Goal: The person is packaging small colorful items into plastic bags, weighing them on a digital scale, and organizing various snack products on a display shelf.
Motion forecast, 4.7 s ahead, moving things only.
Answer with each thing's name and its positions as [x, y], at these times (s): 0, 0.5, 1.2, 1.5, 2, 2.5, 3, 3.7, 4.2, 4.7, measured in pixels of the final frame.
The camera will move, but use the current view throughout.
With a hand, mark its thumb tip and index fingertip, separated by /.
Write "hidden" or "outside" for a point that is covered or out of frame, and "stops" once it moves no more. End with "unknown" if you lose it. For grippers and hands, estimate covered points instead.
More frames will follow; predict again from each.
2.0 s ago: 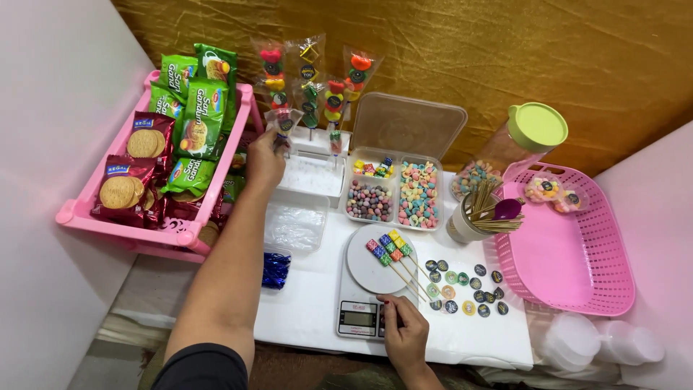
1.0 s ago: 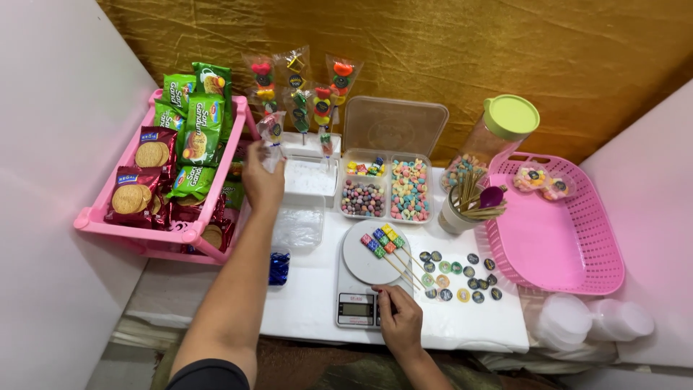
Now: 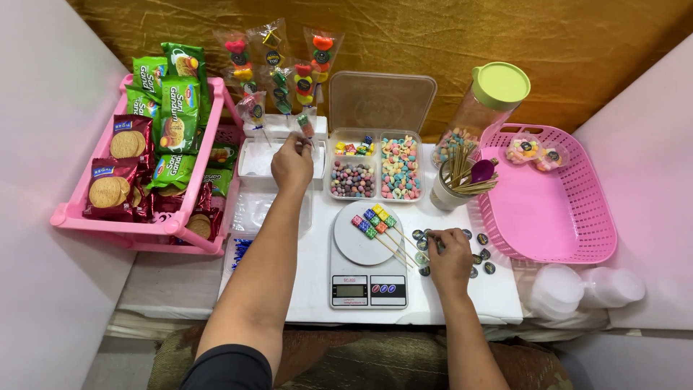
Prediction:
wrapped green and orange candy skewer: [306, 128] [304, 132] [273, 117] [318, 172] [359, 280] [376, 307] [377, 308] [379, 319] [395, 301] [353, 267]
round dark sticker: hidden hidden [441, 236] [443, 237] [394, 285] [374, 301] hidden hidden [397, 292] [352, 259]
left hand: [307, 149]/[307, 146] [312, 148]/[306, 142] [297, 132]/[291, 128] [338, 199]/[325, 168] [366, 294]/[372, 271] [383, 314]/[387, 295] [379, 314]/[392, 315] [378, 309]/[389, 322] [391, 342]/[391, 325] [364, 300]/[362, 289]
right hand: [432, 242]/[430, 236] [433, 238]/[431, 236] [444, 240]/[443, 238] [444, 242]/[446, 239] [394, 283]/[390, 280] [377, 299]/[375, 298] [378, 292]/[384, 275] [380, 290]/[381, 302] [403, 275]/[399, 282] [367, 299]/[370, 291]

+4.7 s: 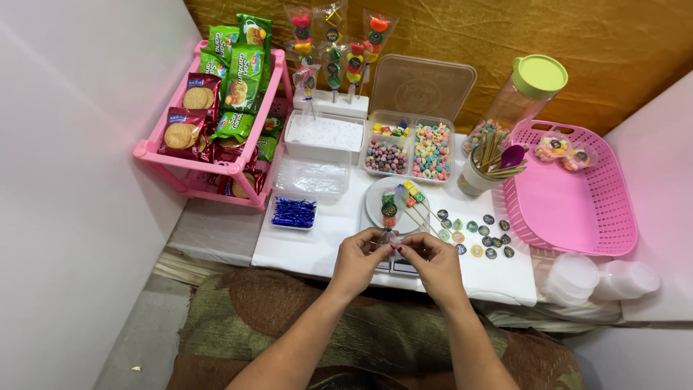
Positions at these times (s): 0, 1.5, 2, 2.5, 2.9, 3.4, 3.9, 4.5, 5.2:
wrapped green and orange candy skewer: [389, 216] [331, 84] stops
round dark sticker: [389, 210] [331, 86] stops
small clear plastic bag: hidden hidden hidden hidden hidden hidden hidden [333, 185] [399, 226]
left hand: [394, 248]/[393, 239] [328, 108]/[329, 95] [329, 108]/[328, 101] [328, 112]/[323, 100] [362, 171]/[350, 147] [363, 187]/[362, 154] [317, 187]/[312, 169] [333, 169]/[332, 168] [380, 234]/[359, 202]
right hand: [397, 248]/[400, 243] [389, 228]/[389, 222] [389, 228]/[388, 224] [390, 229]/[389, 225] [390, 232]/[390, 226] [394, 239]/[390, 231] [406, 236]/[397, 232] [405, 235]/[398, 230] [429, 230]/[433, 223]

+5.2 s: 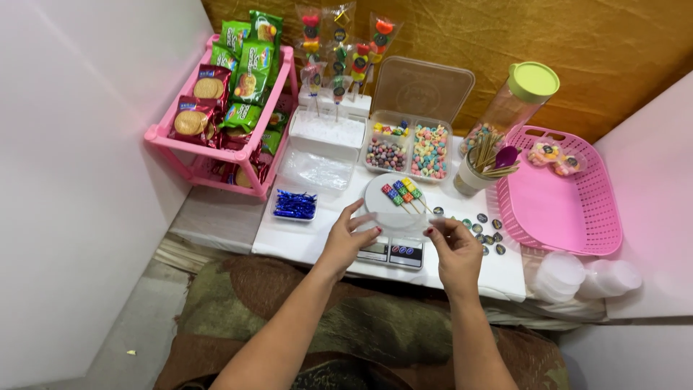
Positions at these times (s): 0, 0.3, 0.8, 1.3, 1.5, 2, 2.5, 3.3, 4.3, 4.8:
small clear plastic bag: [398, 224] [393, 227] [385, 229] [347, 223] [346, 218] [341, 215] [347, 220] [363, 225] [374, 233] [372, 232]
red, blue and green candy skewer: [392, 195] [392, 195] [392, 195] [392, 195] [392, 195] [400, 214] [373, 229] [357, 222] [374, 233] [372, 232]
left hand: [379, 231]/[360, 201] [370, 227]/[368, 214] [379, 236]/[376, 231] [355, 224]/[352, 233] [354, 224]/[353, 230] [343, 220]/[344, 221] [360, 228]/[359, 224] [382, 242]/[375, 232] [393, 242]/[390, 247] [392, 246]/[386, 251]
right hand: [427, 229]/[431, 223] [424, 229]/[421, 232] [405, 237]/[400, 238] [426, 235]/[426, 230] [430, 237]/[429, 234] [451, 236]/[451, 232] [433, 236]/[429, 235] [411, 242]/[409, 239] [408, 238]/[409, 221] [396, 246]/[392, 237]

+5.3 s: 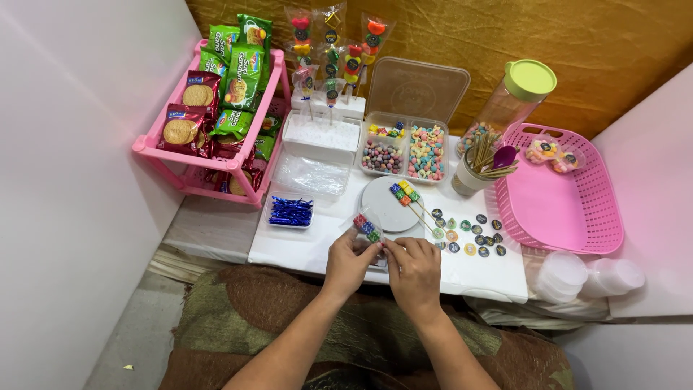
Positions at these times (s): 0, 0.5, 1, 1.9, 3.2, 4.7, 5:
small clear plastic bag: [367, 229] [380, 225] [374, 228] [376, 229] [387, 225] [361, 241] [365, 236]
red, blue and green candy skewer: [367, 227] [381, 225] [374, 229] [377, 229] [389, 226] [362, 241] [367, 235]
blue twist tie: hidden hidden hidden hidden [300, 202] [382, 241] [391, 236]
left hand: [382, 246]/[367, 228] [387, 256]/[377, 233] [391, 252]/[384, 244] [355, 234]/[368, 244] [285, 215]/[290, 211] [382, 250]/[377, 240] [392, 251]/[382, 236]
right hand: [385, 247]/[385, 242] [400, 244]/[399, 241] [398, 244]/[391, 240] [410, 241]/[399, 233] [417, 237]/[409, 234] [394, 251]/[385, 243] [396, 250]/[393, 233]

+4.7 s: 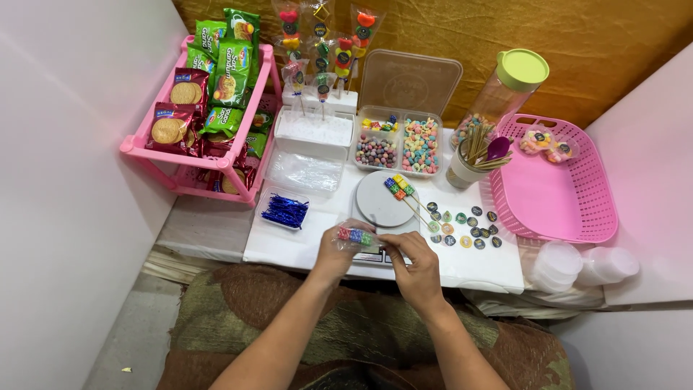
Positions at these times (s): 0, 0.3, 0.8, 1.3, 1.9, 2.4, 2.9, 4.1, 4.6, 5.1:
small clear plastic bag: [354, 235] [358, 230] [365, 222] [370, 218] [364, 221] [341, 272] [352, 253] [369, 222] stops
red, blue and green candy skewer: [355, 235] [360, 229] [366, 221] [371, 217] [364, 221] [353, 263] [353, 251] [370, 222] stops
blue twist tie: [376, 235] [384, 229] [390, 233] [393, 233] [386, 243] [370, 258] [382, 251] [389, 244] [388, 243] [389, 239]
left hand: [376, 244]/[371, 233] [386, 245]/[376, 230] [382, 246]/[374, 240] [378, 249]/[380, 246] [373, 248]/[374, 250] [360, 247]/[361, 247] [373, 252]/[379, 251] [388, 248]/[388, 239] [382, 246]/[381, 240] [375, 240]/[380, 239]
right hand: [387, 245]/[378, 237] [389, 244]/[386, 226] [391, 244]/[390, 236] [396, 240]/[394, 236] [393, 242]/[388, 238] [379, 256]/[372, 262] [391, 260]/[386, 251] [400, 241]/[390, 241] [396, 242]/[389, 238] [393, 242]/[390, 234]

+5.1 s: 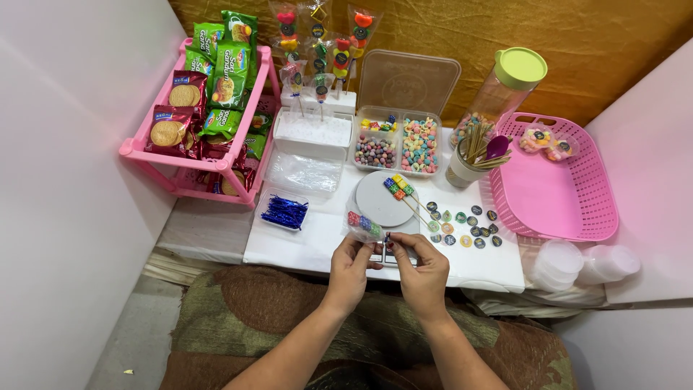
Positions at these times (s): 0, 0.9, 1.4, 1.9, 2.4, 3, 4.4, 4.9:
small clear plastic bag: [364, 224] [359, 226] [358, 227] [360, 227] [369, 220] [354, 231] [349, 226] [355, 224]
blue twist tie: [387, 239] [382, 242] [382, 242] [383, 244] [389, 241] [382, 248] [368, 247] [376, 247]
left hand: [373, 241]/[379, 240] [381, 246]/[364, 234] [372, 246]/[373, 240] [372, 252]/[379, 245] [375, 252]/[386, 242] [380, 251]/[385, 253] [361, 249]/[358, 245] [369, 256]/[373, 247]
right hand: [391, 243]/[388, 235] [385, 246]/[381, 236] [387, 251]/[383, 238] [390, 253]/[386, 241] [396, 249]/[393, 240] [391, 254]/[386, 245] [375, 256]/[373, 242] [384, 254]/[382, 239]

